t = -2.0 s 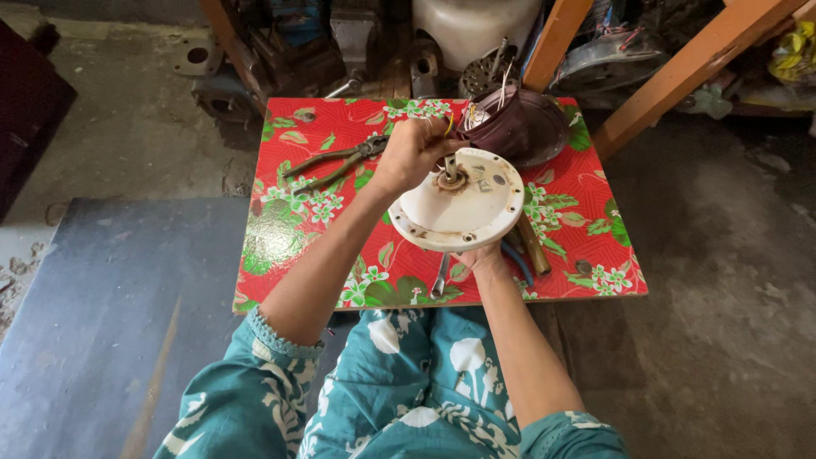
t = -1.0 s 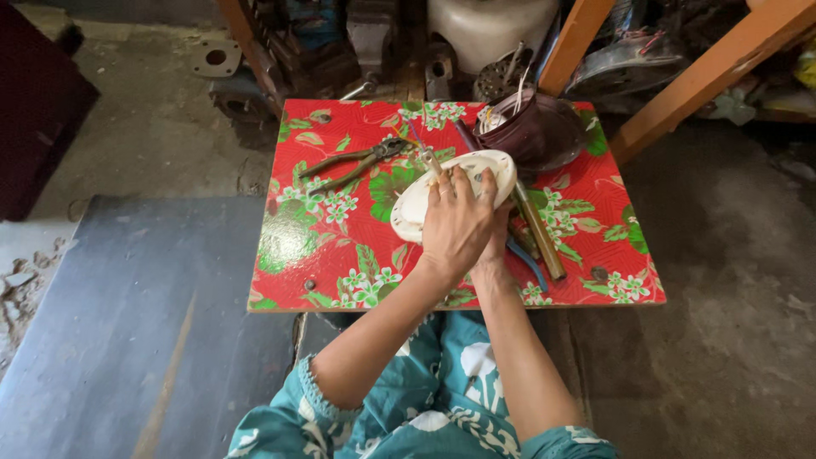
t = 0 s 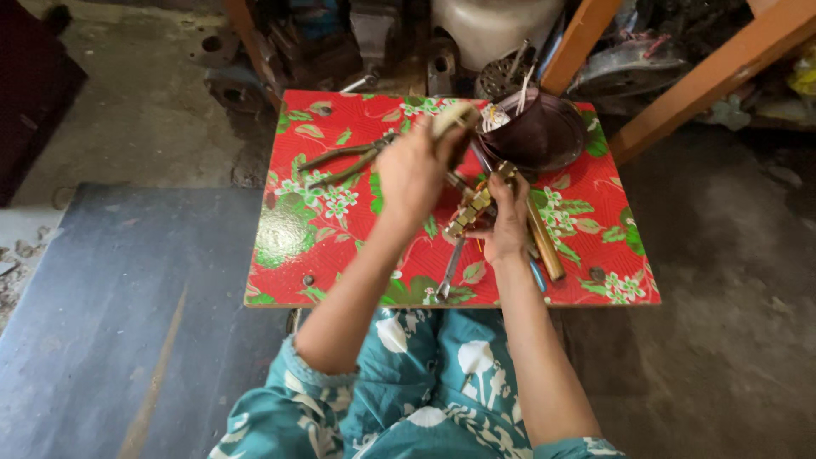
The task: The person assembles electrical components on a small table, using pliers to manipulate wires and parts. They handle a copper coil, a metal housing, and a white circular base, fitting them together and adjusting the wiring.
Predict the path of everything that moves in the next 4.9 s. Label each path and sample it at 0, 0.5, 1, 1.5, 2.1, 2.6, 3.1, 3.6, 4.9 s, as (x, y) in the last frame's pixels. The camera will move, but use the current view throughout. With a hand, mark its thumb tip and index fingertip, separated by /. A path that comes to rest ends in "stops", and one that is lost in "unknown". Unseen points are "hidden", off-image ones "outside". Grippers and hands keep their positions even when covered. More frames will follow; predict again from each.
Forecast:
white and brass round motor housing: (451, 125) (388, 160) (386, 167) (397, 159) stops
copper coil stator with shaft and wires: (478, 204) (529, 207) (503, 193) (473, 205) (467, 205) (465, 209) (472, 204) (463, 227) (455, 242)
silver wrench: (453, 264) (453, 264) (453, 264) (453, 264) (453, 264) (453, 264) (453, 264) (453, 264) (505, 180)
left hand: (461, 130)/(430, 128) (375, 128)/(354, 139) (358, 157)/(350, 156) (370, 152)/(356, 154) (389, 207)/(382, 197) (426, 226)/(433, 209) (464, 206)/(448, 173) (463, 201)/(463, 191) (467, 228)/(466, 211)
right hand: (499, 178)/(506, 167) (573, 186)/(547, 174) (559, 182)/(514, 163) (529, 192)/(482, 171) (521, 186)/(474, 174) (518, 189)/(474, 179) (515, 183)/(472, 172) (512, 188)/(466, 184) (510, 188)/(516, 176)

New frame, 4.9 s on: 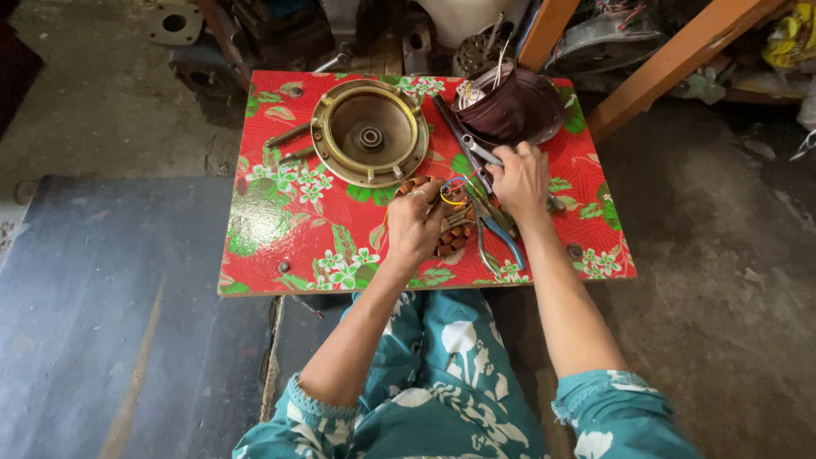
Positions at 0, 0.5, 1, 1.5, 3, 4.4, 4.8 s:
white and brass round motor housing: (370, 134) (370, 134) (377, 139) (375, 132) (332, 114) stops
copper coil stator with shaft and wires: (436, 217) (444, 214) (438, 212) (438, 212) (420, 178) stops
silver wrench: (485, 154) (515, 172) stops
left hand: (449, 203)/(447, 186) (454, 201)/(446, 176) (370, 149)/(327, 167) (366, 152)/(359, 154) (334, 155)/(310, 153) (392, 167)/(379, 159) (393, 169)/(375, 140)
right hand: (490, 162)/(496, 150) (474, 185)/(472, 179) (488, 186)/(485, 183) (486, 183)/(482, 183) (418, 157)/(419, 152) (437, 130)/(437, 136) (483, 136)/(471, 147)

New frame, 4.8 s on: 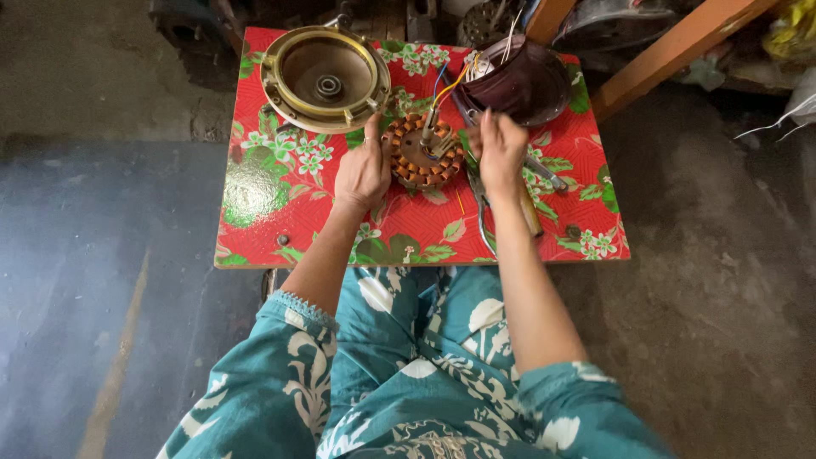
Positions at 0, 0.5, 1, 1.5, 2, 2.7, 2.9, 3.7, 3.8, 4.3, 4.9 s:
blue-handled pliers: (483, 210) (483, 210) (483, 210) (483, 210) (483, 210) (483, 210) (483, 210) (483, 210) (483, 210) (471, 202) (495, 131)
left hand: (389, 141)/(371, 110) (396, 138)/(378, 126) (395, 137)/(385, 129) (396, 131)/(386, 125) (396, 132)/(386, 125) (398, 129)/(388, 120) (388, 123)/(377, 114) (393, 132)/(389, 129) stops
right hand: (485, 109)/(472, 120) (462, 173)/(462, 146) (460, 195)/(446, 164) (458, 195)/(438, 164) (456, 164)/(450, 145) (446, 151)/(452, 135) (439, 157)/(454, 135) (456, 161)/(454, 134) (454, 159)/(453, 134) (462, 202)/(476, 200) (504, 142)/(516, 128)

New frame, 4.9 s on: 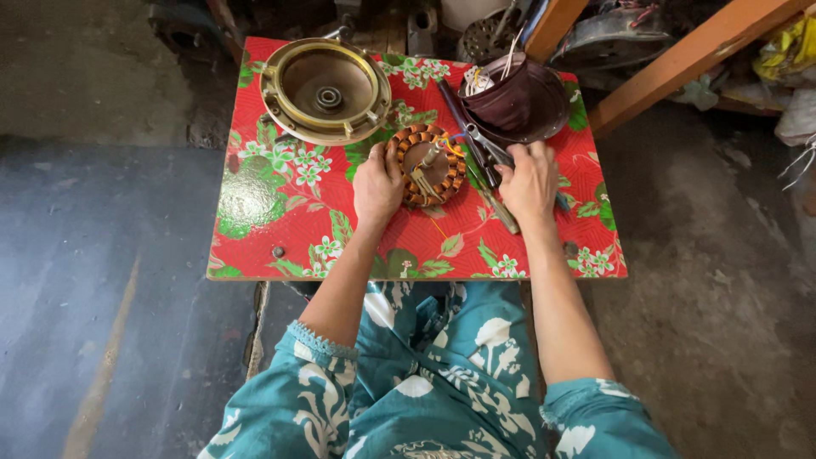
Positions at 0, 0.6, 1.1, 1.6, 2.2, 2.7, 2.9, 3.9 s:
blue-handled pliers: (506, 163) (546, 182) stops
slim green metal hand tool: (492, 198) (481, 186) (486, 175) (484, 181) (480, 190) (505, 181) (503, 180) (490, 218)
left hand: (393, 148)/(388, 146) (392, 147)/(388, 143) (393, 148)/(389, 146) (390, 147)/(388, 147) (387, 146)/(386, 147) (385, 145)/(384, 146) (385, 146)/(383, 143) (375, 146)/(374, 137)
right hand: (502, 162)/(514, 149) (483, 215)/(492, 194) (472, 173)/(482, 167) (469, 183)/(476, 174) (469, 191)/(476, 185) (486, 173)/(494, 171) (492, 162)/(500, 163) (418, 164)/(431, 152)

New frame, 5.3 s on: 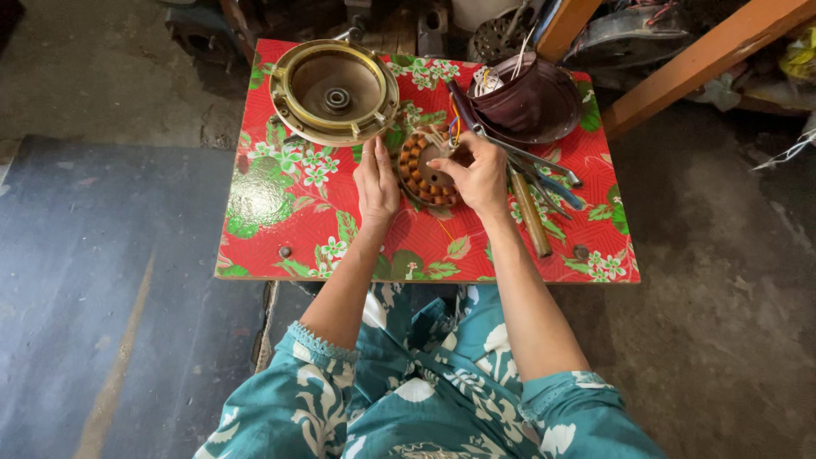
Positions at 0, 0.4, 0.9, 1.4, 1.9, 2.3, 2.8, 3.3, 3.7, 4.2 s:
copper coil stator with shaft and wires: (432, 168) (436, 168) (436, 167) (440, 166) (447, 165) (444, 165) (446, 167) (448, 164) (443, 167) (422, 171)
left hand: (380, 144)/(378, 134) (381, 145)/(380, 136) (381, 144)/(381, 137) (409, 157)/(396, 142) (409, 157)/(400, 143) (408, 157)/(397, 143) (416, 166)/(405, 151) (452, 145)/(429, 128) (448, 145)/(441, 144) (430, 141)/(417, 149)
right hand: (433, 162)/(447, 151) (441, 170)/(442, 151) (439, 163)/(447, 150) (439, 160)/(447, 148) (469, 166)/(492, 147) (484, 167)/(490, 152) (482, 171)/(502, 147) (488, 174)/(498, 152) (490, 175)/(500, 155) (493, 152)/(503, 138)

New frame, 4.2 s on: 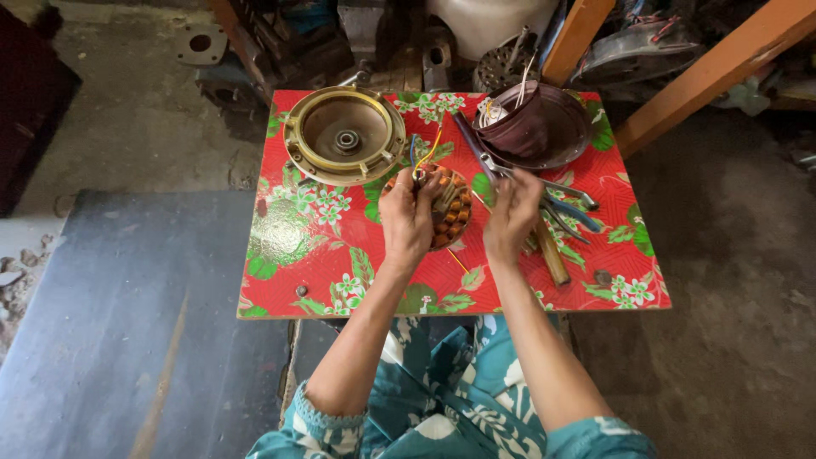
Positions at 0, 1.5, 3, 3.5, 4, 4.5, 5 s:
white and brass round motor housing: (345, 136) (455, 222) (458, 227) (452, 230) (443, 226) (443, 224) (433, 224)
copper coil stator with shaft and wires: (430, 207) (379, 172) (430, 146) (416, 144) (396, 127) stops
left hand: (435, 177)/(424, 186) (353, 134)/(352, 150) (438, 113)/(422, 117) (420, 130)/(416, 112) (397, 197)/(389, 190) (392, 194)/(391, 188) (385, 192)/(383, 187)
right hand: (501, 182)/(511, 167) (490, 223)/(501, 217) (498, 233)/(524, 216) (495, 233)/(510, 217) (486, 225)/(503, 208) (509, 84)/(564, 91) (542, 114)/(537, 107)

